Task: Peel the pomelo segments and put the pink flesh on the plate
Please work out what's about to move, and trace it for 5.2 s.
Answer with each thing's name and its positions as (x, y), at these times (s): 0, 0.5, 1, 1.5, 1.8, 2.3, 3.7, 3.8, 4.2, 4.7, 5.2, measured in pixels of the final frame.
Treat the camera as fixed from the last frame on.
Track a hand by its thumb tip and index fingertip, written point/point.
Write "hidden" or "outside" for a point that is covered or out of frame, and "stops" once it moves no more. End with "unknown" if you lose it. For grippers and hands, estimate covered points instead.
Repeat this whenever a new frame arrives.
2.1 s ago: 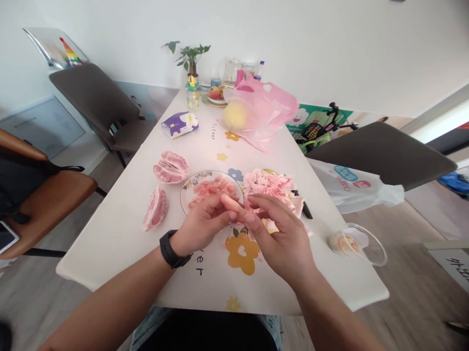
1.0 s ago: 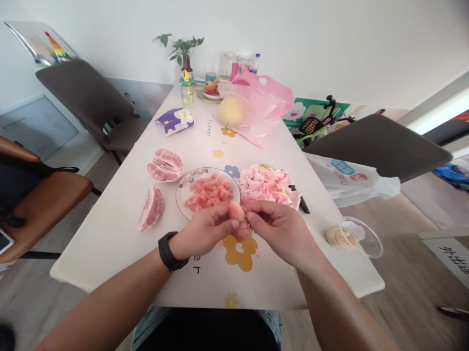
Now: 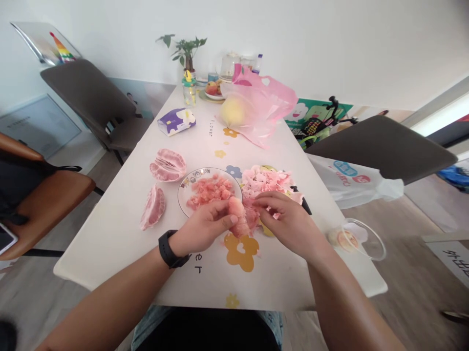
pink pomelo segment: (237, 214) (239, 216) (231, 208) (234, 207) (234, 209) (224, 204) (223, 199) (225, 200) (233, 201) (229, 202) (225, 197)
left hand: (243, 216)/(240, 225) (245, 222)/(239, 228) (235, 207)/(232, 214) (242, 213)/(234, 219) (240, 214)/(236, 221) (222, 203)/(234, 191) (224, 199)/(221, 196) (228, 204)/(224, 193) (231, 210)/(228, 198) (231, 209)/(232, 199) (220, 191)/(221, 190)
right hand: (259, 208)/(250, 209) (248, 210)/(241, 216) (263, 208)/(263, 220) (245, 220)/(243, 227) (246, 222)/(244, 226) (276, 202)/(275, 211) (260, 207)/(256, 211) (244, 213)/(243, 198) (247, 206)/(240, 196) (233, 205)/(229, 201) (234, 192)/(229, 200)

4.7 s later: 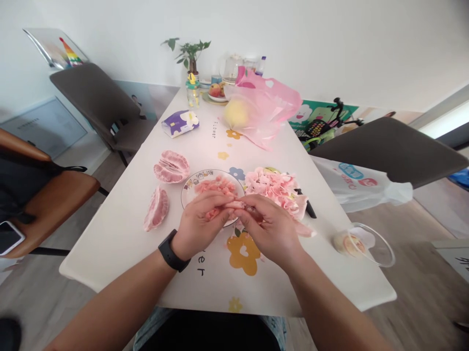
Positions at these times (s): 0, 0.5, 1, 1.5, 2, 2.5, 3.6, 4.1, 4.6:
pink pomelo segment: (233, 205) (229, 200) (242, 204) (225, 198) (223, 196) (226, 197) (226, 201) (227, 200) (229, 200)
left hand: (235, 212)/(236, 202) (224, 194)/(225, 193) (210, 183)/(209, 184) (219, 188)/(220, 192) (221, 191)/(221, 190) (226, 195)/(226, 191) (230, 201)/(226, 197) (231, 196)/(229, 192) (234, 199)/(228, 202)
right hand: (237, 208)/(233, 204) (238, 196)/(233, 203) (243, 194)/(239, 190) (226, 196)/(227, 194) (227, 198)/(226, 203) (225, 200)/(231, 207) (224, 199)/(220, 198) (227, 204)/(220, 192) (231, 206)/(224, 198)

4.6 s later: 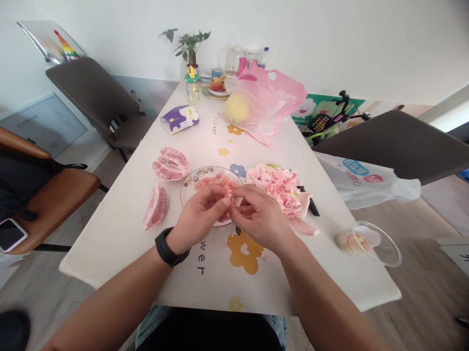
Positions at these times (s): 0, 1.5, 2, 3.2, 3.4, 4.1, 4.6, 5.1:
pink pomelo segment: (229, 198) (234, 198) (237, 194) (231, 194) (231, 195) (228, 203) (231, 199) (242, 200)
left hand: (235, 197)/(228, 200) (227, 198)/(228, 191) (213, 189)/(214, 180) (223, 188)/(220, 192) (223, 187)/(219, 191) (207, 181)/(203, 187) (217, 183)/(219, 185) (210, 179)/(205, 183)
right hand: (231, 205)/(224, 196) (238, 199)/(236, 195) (244, 192)/(240, 188) (239, 189)/(238, 192) (235, 190)/(236, 194) (230, 200)/(236, 202) (236, 194)/(235, 199) (241, 190)/(239, 192)

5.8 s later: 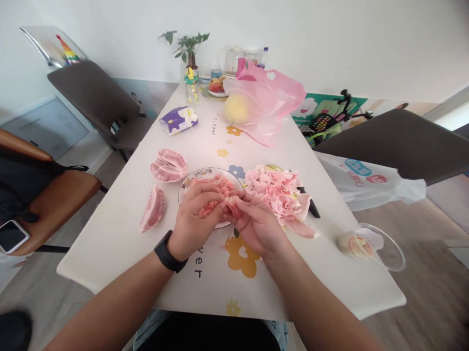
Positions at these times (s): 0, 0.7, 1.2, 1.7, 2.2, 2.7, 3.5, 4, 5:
left hand: (224, 201)/(225, 202) (221, 203)/(225, 207) (221, 204)/(222, 209) (229, 201)/(224, 197) (228, 201)/(224, 201) (212, 190)/(211, 188) (206, 192)/(212, 183) (223, 201)/(224, 207) (224, 204)/(225, 210)
right hand: (235, 198)/(232, 194) (238, 194)/(239, 193) (247, 190)/(249, 191) (235, 198)/(237, 193) (236, 195)/(239, 190) (250, 187)/(250, 185) (240, 193)/(239, 189) (235, 194)/(235, 191) (231, 200)/(223, 198)

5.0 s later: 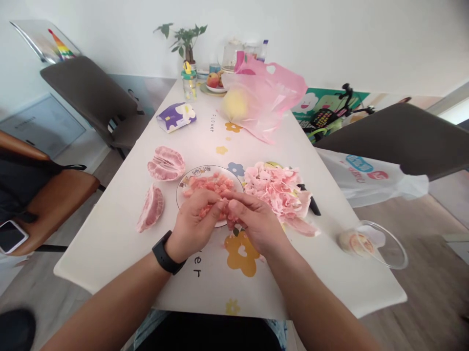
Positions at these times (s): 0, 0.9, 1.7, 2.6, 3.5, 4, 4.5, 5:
pink pomelo segment: (226, 204) (223, 191) (238, 198) (245, 190) (224, 193) (214, 193) stops
left hand: (222, 203)/(223, 209) (218, 182)/(220, 193) (284, 179)/(277, 174) (250, 154)/(250, 163) (213, 193)/(214, 187) (212, 195)/(215, 187) (211, 197)/(210, 194) (210, 192)/(208, 185)
right hand: (230, 199)/(221, 197) (222, 201)/(220, 202) (235, 196)/(231, 188) (245, 192)/(247, 179) (231, 185)/(218, 189) (215, 195)/(210, 183) (221, 191)/(219, 185) (220, 190)/(215, 175)

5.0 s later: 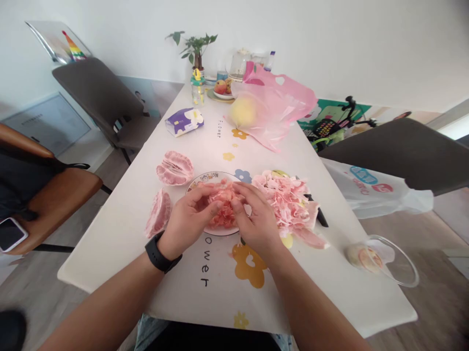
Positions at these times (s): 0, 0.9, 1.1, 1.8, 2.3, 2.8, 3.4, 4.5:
pink pomelo segment: (227, 199) (230, 199) (228, 203) (227, 202) (202, 192) (204, 193) (211, 194) (226, 204)
left hand: (222, 201)/(219, 193) (212, 202)/(214, 197) (221, 206)/(223, 201) (222, 204)/(221, 208) (203, 190)/(205, 183) (207, 192)/(208, 186) (215, 200)/(215, 184) (223, 211)/(224, 208)
right hand: (232, 199)/(227, 184) (235, 200)/(232, 193) (233, 203)/(227, 193) (232, 207)/(231, 214) (256, 192)/(255, 201) (235, 191)/(246, 213) (303, 191)/(291, 190) (226, 210)/(224, 209)

